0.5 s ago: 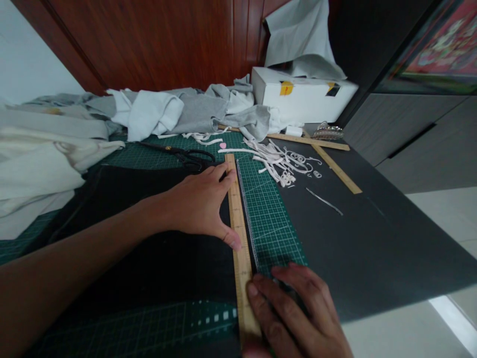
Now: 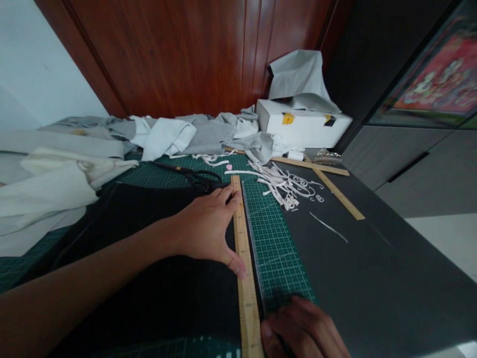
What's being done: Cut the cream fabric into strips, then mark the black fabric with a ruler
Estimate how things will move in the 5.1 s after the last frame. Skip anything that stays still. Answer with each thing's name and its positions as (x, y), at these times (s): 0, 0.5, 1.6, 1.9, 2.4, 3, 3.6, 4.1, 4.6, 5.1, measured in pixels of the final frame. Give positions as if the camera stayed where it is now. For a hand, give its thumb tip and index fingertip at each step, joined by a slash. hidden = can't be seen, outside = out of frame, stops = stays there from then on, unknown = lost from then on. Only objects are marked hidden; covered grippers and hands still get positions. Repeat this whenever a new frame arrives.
long wooden ruler: (244, 259) (241, 249) (239, 242) (244, 259) stops
pink tailor's chalk: (229, 167) (229, 167) (243, 171) (265, 250) (277, 318) (271, 337) (268, 332) (273, 321) (270, 337) (264, 317)
left hand: (243, 269)/(243, 193) (244, 272)/(242, 193) (246, 273)/(241, 190) (247, 274)/(242, 194) (247, 270)/(243, 193) (246, 273)/(243, 193) (246, 270)/(244, 191) (247, 276)/(243, 192) (246, 272)/(244, 191) (246, 280)/(244, 191)

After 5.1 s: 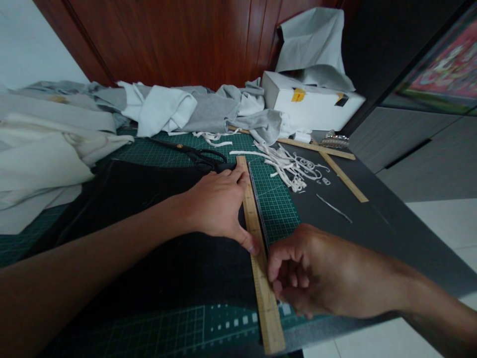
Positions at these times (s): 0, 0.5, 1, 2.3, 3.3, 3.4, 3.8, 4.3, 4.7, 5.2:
pink tailor's chalk: (276, 286) (268, 254) (267, 253) (271, 255) (255, 195) (254, 190) (251, 177) (248, 167) (246, 160) (248, 156)
left hand: (257, 255)/(251, 171) (259, 254)/(250, 173) (257, 257)/(250, 172) (256, 256)/(250, 171) (260, 254)/(251, 181) (259, 255)/(250, 179) (258, 255)/(251, 173) stops
right hand: (296, 303)/(280, 305) (280, 277)/(267, 264) (284, 272)/(267, 264) (279, 272)/(276, 269) (257, 203)/(257, 195) (255, 198)/(256, 189) (249, 184)/(252, 174) (247, 173)/(249, 164) (244, 164)/(247, 156) (246, 161)/(251, 152)

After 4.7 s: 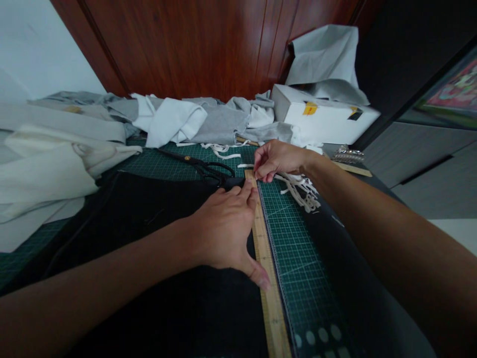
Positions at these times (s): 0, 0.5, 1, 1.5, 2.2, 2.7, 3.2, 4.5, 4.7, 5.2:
long wooden ruler: (265, 259) (264, 260) (264, 258) (263, 259) (267, 277) (264, 283) (284, 278) (289, 223) stops
pink tailor's chalk: (257, 175) (259, 172) (258, 176) (259, 174) (298, 240) hidden hidden hidden hidden hidden
black fabric piece: (169, 271) (169, 271) (169, 271) (169, 271) (169, 271) (169, 271) (153, 262) (118, 291) (112, 296) (116, 297)
left hand: (270, 279)/(260, 187) (270, 280)/(261, 187) (270, 280)/(261, 188) (269, 279)/(260, 188) (272, 294)/(261, 192) (260, 277)/(256, 191) outside/(206, 332) (183, 311)/(194, 252) (179, 312)/(195, 254) (175, 322)/(200, 265)
right hand: (254, 180)/(258, 171) (258, 177)/(262, 168) (255, 181)/(259, 171) (261, 176)/(261, 168) (296, 248)/(294, 236) (248, 288)/(273, 280) (281, 256)/(299, 282) (208, 262)/(218, 265) (196, 264)/(214, 259) (199, 273)/(216, 261)

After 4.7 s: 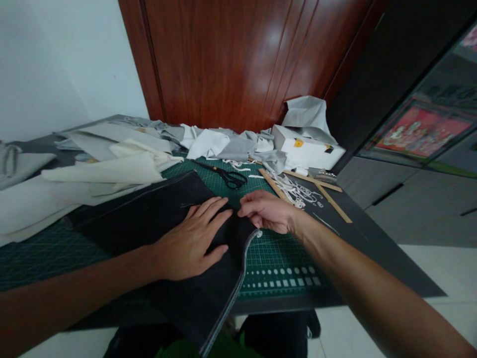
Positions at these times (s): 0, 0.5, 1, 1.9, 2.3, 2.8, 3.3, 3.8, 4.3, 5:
black fabric piece: (179, 239) (182, 239) (185, 239) (184, 238) (184, 243) (193, 251) (200, 248) (201, 242) (204, 247) (222, 232)
left hand: (223, 244)/(233, 214) (223, 246)/(236, 218) (222, 249)/(239, 222) (217, 282)/(250, 261) (215, 306)/(254, 285) (211, 344)/(220, 341) (240, 259)/(255, 247) (243, 250)/(251, 215) (243, 201)/(247, 195) (263, 200)/(265, 192)
right hand: (236, 215)/(246, 211) (238, 219)/(246, 215) (243, 227)/(252, 221) (241, 223)/(248, 227) (211, 193)/(218, 196) (219, 194)/(218, 193) (239, 187)/(243, 191) (242, 205)/(255, 204) (246, 212)/(255, 212) (269, 229)/(282, 228)

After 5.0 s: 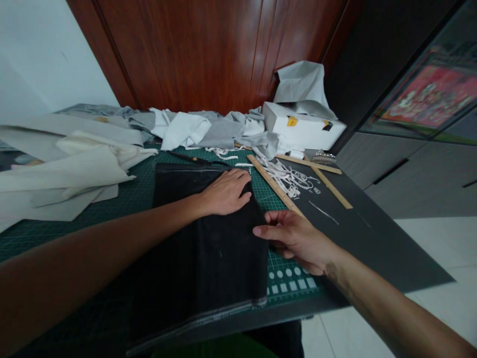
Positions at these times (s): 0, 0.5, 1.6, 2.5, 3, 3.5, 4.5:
left hand: (250, 193)/(252, 185) (252, 195)/(252, 185) (263, 232)/(254, 211) (258, 264)/(264, 255) (255, 265)/(261, 258) (254, 266)/(261, 259) (249, 278)/(257, 265)
right hand: (251, 234)/(268, 230) (258, 252)/(270, 252) (263, 271)/(278, 258) (278, 273)/(281, 278) (261, 215)/(260, 212) unknown

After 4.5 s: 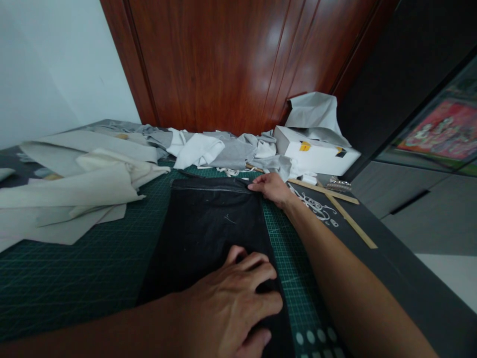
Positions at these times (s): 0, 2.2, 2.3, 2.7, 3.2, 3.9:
black fabric piece: (216, 261) (210, 249) (213, 244) (208, 254) (206, 256) (212, 230)
left hand: (267, 343)/(276, 324) (236, 295)/(236, 314) unknown
right hand: (247, 185)/(248, 184) (244, 303)/(254, 292) (256, 292)/(258, 293) (262, 276)/(286, 311) (261, 275)/(278, 294) (246, 255)/(250, 261)

